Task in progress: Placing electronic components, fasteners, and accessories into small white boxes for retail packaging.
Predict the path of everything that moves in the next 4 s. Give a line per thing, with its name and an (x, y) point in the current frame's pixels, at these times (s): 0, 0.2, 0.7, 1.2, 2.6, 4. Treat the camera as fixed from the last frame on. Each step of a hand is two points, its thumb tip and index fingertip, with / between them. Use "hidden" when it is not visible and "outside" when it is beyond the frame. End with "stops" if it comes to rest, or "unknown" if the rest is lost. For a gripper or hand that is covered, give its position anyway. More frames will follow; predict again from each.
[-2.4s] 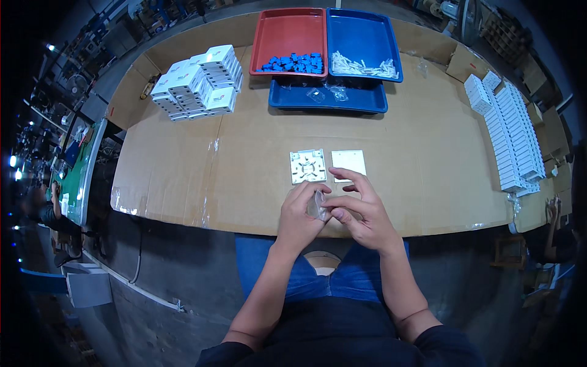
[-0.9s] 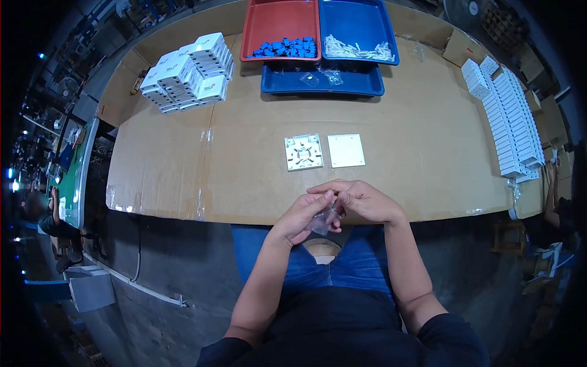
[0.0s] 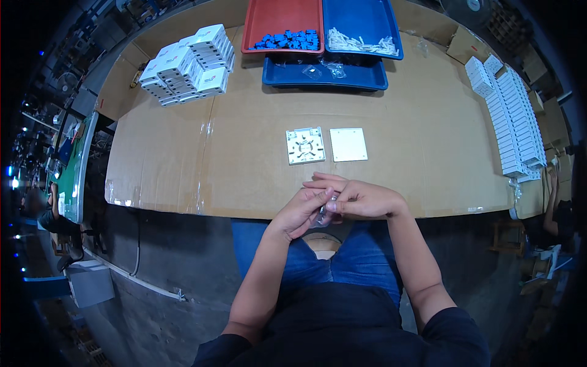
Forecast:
small clear zip bag: (324, 212) (321, 214) (322, 208) (322, 198) (313, 186) (333, 192)
left hand: (325, 185)/(341, 200) (323, 182)/(344, 198) (318, 180)/(338, 198) (318, 169)/(342, 181) (302, 162)/(334, 167) (330, 169)/(348, 173)
right hand: (329, 212)/(324, 217) (331, 213)/(329, 220) (327, 185)/(310, 183) (347, 141)/(340, 149) (367, 35)/(366, 35) (329, 177)/(328, 184)

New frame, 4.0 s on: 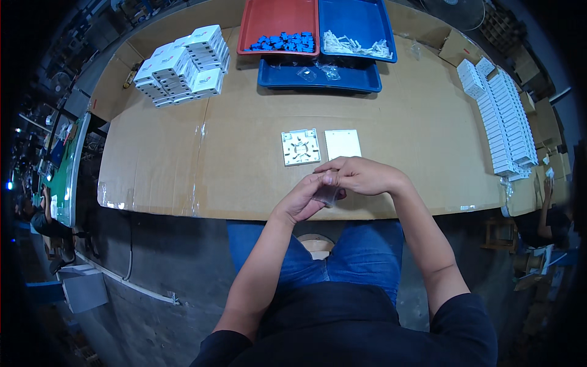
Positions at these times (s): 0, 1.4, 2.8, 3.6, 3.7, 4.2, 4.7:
white plastic wall anchor: hidden (358, 49) (333, 164) (326, 194) stops
right hand: (324, 177)/(323, 184) (360, 50)/(361, 49) (342, 165)/(339, 162) (327, 171)/(324, 180) (325, 172)/(323, 181) (332, 161)/(325, 166) (358, 47)/(356, 46)

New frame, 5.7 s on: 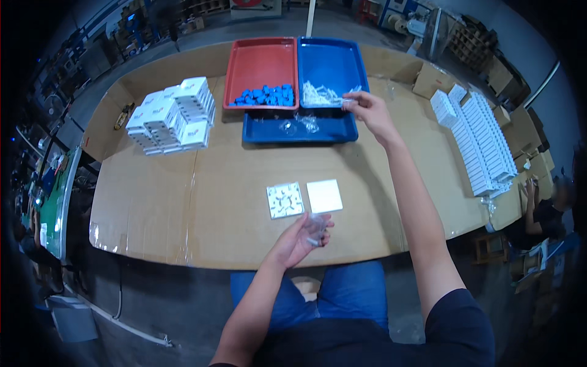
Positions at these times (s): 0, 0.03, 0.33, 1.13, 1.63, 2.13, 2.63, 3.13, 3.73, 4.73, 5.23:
thin clear sleeve: (348, 102) (351, 112) (331, 205) (319, 215) hidden hidden hidden hidden hidden hidden hidden
white plastic wall anchor: hidden hidden hidden hidden hidden hidden (336, 94) (353, 79) (334, 200) (312, 240) hidden
right hand: (349, 100)/(346, 98) (350, 114)/(346, 110) (333, 204)/(331, 201) (323, 215)/(318, 217) (312, 223)/(314, 229) (339, 117)/(337, 118) (342, 96)/(336, 92) (345, 79)/(343, 77) (337, 198)/(335, 192) (312, 219)/(311, 228) (312, 221)/(309, 230)

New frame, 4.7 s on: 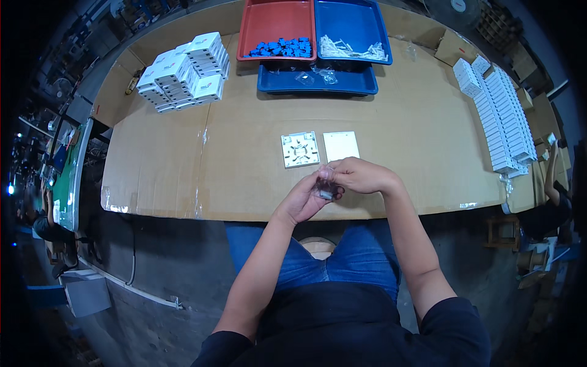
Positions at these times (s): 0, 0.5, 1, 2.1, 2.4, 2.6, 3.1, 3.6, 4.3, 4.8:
thin white plastic strip: hidden hidden hidden (357, 21) (372, 45) (368, 133) (339, 175) hidden hidden hidden
left hand: (318, 166)/(339, 168) (322, 167)/(341, 169) (319, 164)/(343, 169) (322, 169)/(345, 174) (316, 167)/(341, 171) (319, 163)/(344, 168) (326, 167)/(347, 173) (326, 167)/(346, 176) (325, 190)/(325, 184) (317, 185)/(317, 182)
right hand: (325, 170)/(324, 181) (325, 172)/(322, 183) (365, 90)/(362, 89) (354, 28)/(355, 26) (369, 49)/(365, 45) (368, 131)/(366, 127) (346, 172)/(347, 171) (342, 188)/(339, 187) (336, 193)/(338, 168) (336, 187)/(335, 182)

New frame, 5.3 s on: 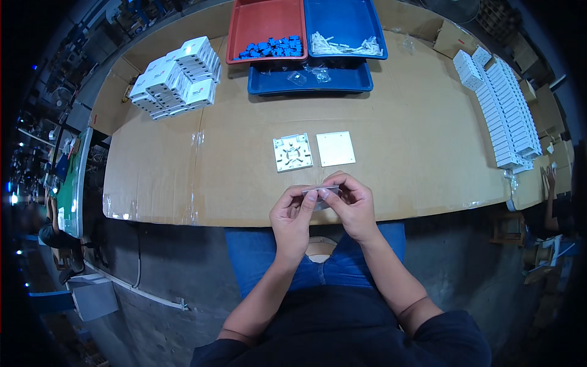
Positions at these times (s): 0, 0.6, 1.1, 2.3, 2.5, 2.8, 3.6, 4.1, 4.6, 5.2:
left hand: (311, 193)/(313, 188) (311, 196)/(314, 194) (310, 190)/(311, 187) (300, 187)/(316, 191) (304, 190)/(314, 188) (304, 190)/(306, 183) (311, 197)/(308, 194) (311, 197)/(304, 183) (302, 197)/(300, 185) (296, 192)/(298, 185)
right hand: (322, 192)/(323, 187) (325, 196)/(323, 194) (333, 188)/(328, 183) (332, 193)/(329, 187) (340, 190)/(333, 173) (329, 202)/(326, 169) (322, 200)/(318, 178) (323, 196)/(322, 172) (326, 193)/(326, 173) (333, 188)/(331, 185)

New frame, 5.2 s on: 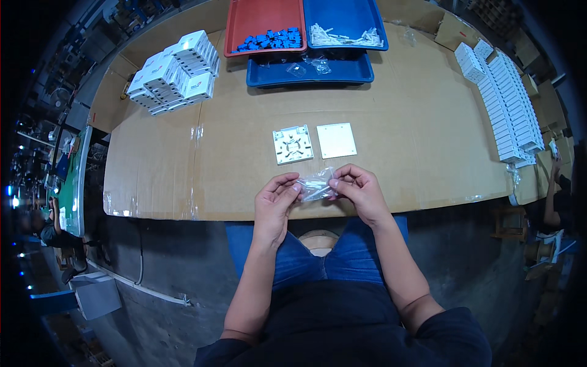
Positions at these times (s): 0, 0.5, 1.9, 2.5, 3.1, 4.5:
small clear zip bag: (316, 186) (318, 191) (314, 189) (311, 194) (319, 197) (315, 198)
left hand: (296, 185)/(298, 177) (297, 188)/(297, 187) (310, 195)/(308, 183) (297, 182)/(310, 189) (315, 200)/(315, 192) (305, 203)/(309, 199)
right hand: (334, 181)/(332, 177) (334, 182)/(333, 179) (322, 187)/(320, 181) (328, 186)/(325, 182) (330, 205)/(327, 197) (331, 191)/(327, 195)

